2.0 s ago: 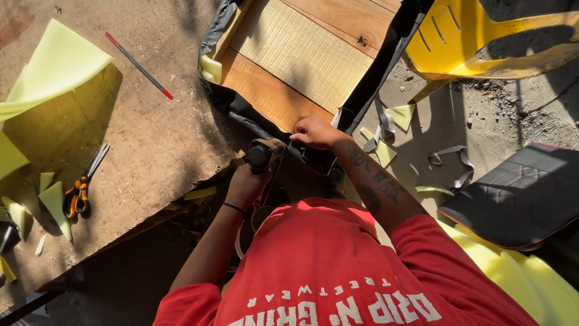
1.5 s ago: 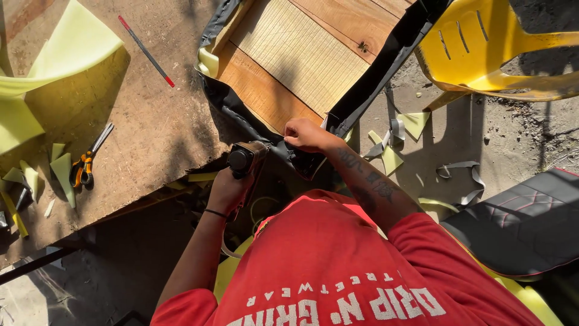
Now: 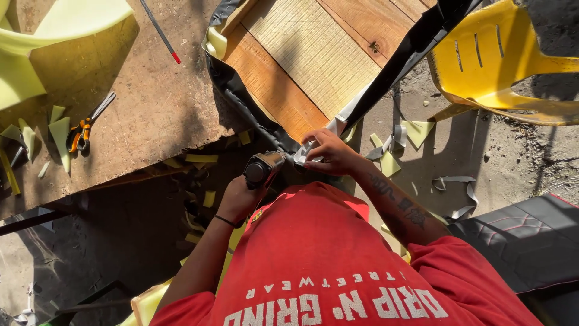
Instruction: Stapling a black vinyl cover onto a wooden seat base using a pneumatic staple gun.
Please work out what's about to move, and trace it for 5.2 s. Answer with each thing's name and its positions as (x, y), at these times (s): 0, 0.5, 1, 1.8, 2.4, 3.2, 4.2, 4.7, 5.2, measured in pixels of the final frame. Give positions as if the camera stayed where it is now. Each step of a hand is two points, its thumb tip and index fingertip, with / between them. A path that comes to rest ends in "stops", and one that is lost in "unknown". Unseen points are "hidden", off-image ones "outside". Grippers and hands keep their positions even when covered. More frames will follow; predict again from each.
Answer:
wooden seat base with black vinyl cover: (324, 45) (321, 34) (287, 17) (251, 9) outside outside outside outside outside
pneumatic staple gun: (261, 174) (177, 163) (141, 125) (120, 117) (118, 114) (115, 110) stops
left hand: (261, 187)/(254, 194) (189, 182)/(179, 169) (163, 141)/(148, 118) (131, 119)/(130, 109) (192, 101)/(181, 23) outside unknown
right hand: (304, 166)/(310, 165) (281, 144)/(278, 133) (207, 76)/(230, 50) outside outside (379, 30)/(363, 30) (323, 115)/(321, 108) (314, 107)/(313, 118) (304, 125)/(312, 134)

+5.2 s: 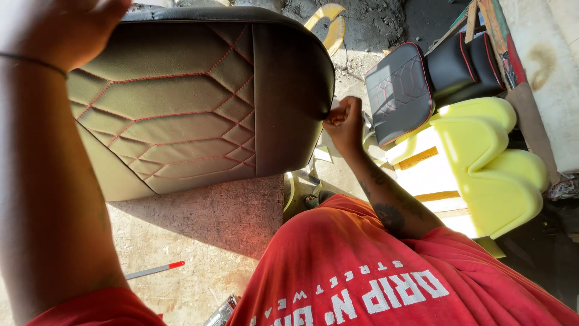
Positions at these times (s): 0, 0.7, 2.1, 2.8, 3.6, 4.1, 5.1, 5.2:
wooden seat base with black vinyl cover: (185, 104) hidden (190, 125) (208, 126) (201, 136) (219, 127) stops
right hand: (323, 119)/(338, 107) (312, 167)/(314, 148) (272, 34)/outside (232, 207)/(237, 189) (234, 212)/(244, 193) (268, 199)/(276, 189) (254, 166)/(261, 161) (245, 176)/(260, 169)

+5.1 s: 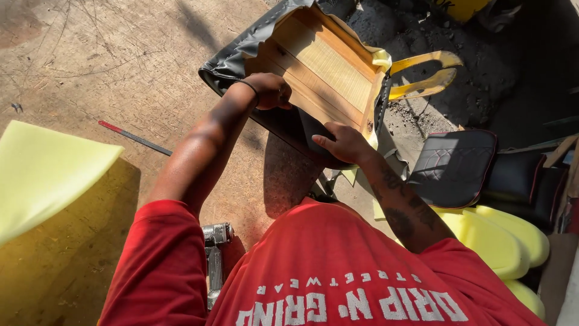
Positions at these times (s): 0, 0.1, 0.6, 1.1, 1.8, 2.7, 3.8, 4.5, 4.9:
wooden seat base with black vinyl cover: (306, 80) (309, 82) (316, 80) (325, 78) (329, 83) (335, 76) (333, 82) (328, 82) (334, 81)
pneumatic staple gun: (215, 252) (215, 252) (204, 255) (194, 241) (270, 162) (325, 180) (332, 201) (327, 188) (353, 188)
left hand: (291, 106)/(284, 106) (285, 114)/(279, 113) (233, 238)/(195, 236) (212, 235)/(212, 248) (278, 174)/(269, 182) (332, 192)/(336, 202) (340, 214)/(346, 221) (337, 198)/(343, 208) (363, 202)/(374, 208)
right hand: (317, 135)/(323, 136) (304, 138)/(317, 142) (291, 148)/(304, 154) (290, 150)/(299, 156) (291, 148)/(295, 157) (325, 165)/(331, 167) (328, 164)/(335, 165) (319, 165)/(325, 167) (320, 163)/(329, 165)

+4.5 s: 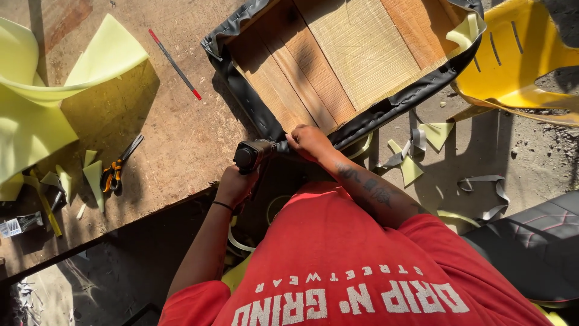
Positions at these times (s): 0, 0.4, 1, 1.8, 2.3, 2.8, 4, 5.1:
wooden seat base with black vinyl cover: (344, 47) (345, 48) (343, 44) (345, 46) (345, 48) (345, 47) (347, 50) (361, 45)
pneumatic staple gun: (252, 159) (267, 173) (261, 183) (268, 174) (279, 186) (278, 188) (289, 192) (244, 211)
left hand: (257, 174)/(252, 185) (269, 190)/(269, 201) (267, 201)/(266, 209) (273, 191)/(272, 200) (287, 202)/(289, 214) (287, 206)/(289, 216) (300, 208)/(303, 217) (251, 228)/(250, 239)
right hand: (285, 137)/(297, 143) (278, 135)/(298, 142) (298, 143)/(308, 141) (299, 142)/(307, 141) (298, 142)/(308, 140) (304, 159)/(302, 143) (299, 145)/(302, 142) (327, 146)/(331, 141)

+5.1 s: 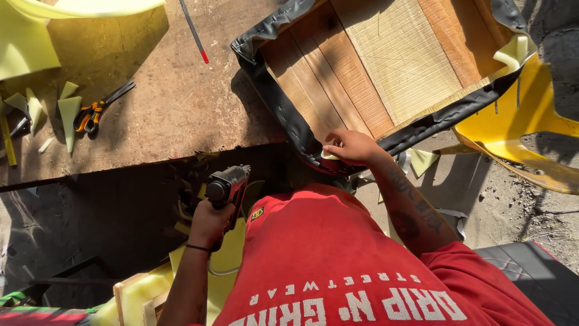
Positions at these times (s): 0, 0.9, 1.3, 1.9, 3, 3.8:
wooden seat base with black vinyl cover: (380, 59) (388, 69) (390, 73) (387, 78) (373, 76) (368, 57)
pneumatic staple gun: (226, 190) (212, 68) (220, 65) (226, 77) (242, 101) (149, 102)
left hand: (229, 209)/(226, 220) (212, 85)/(205, 90) (220, 82)/(214, 86) (223, 94)/(215, 100) (244, 117)/(242, 125) (165, 111)/(151, 103)
right hand: (323, 148)/(327, 144) (259, 64)/(272, 81) (260, 64)/(271, 78) (264, 65)/(271, 67) (408, 189)/(409, 186) (371, 153)/(381, 143)

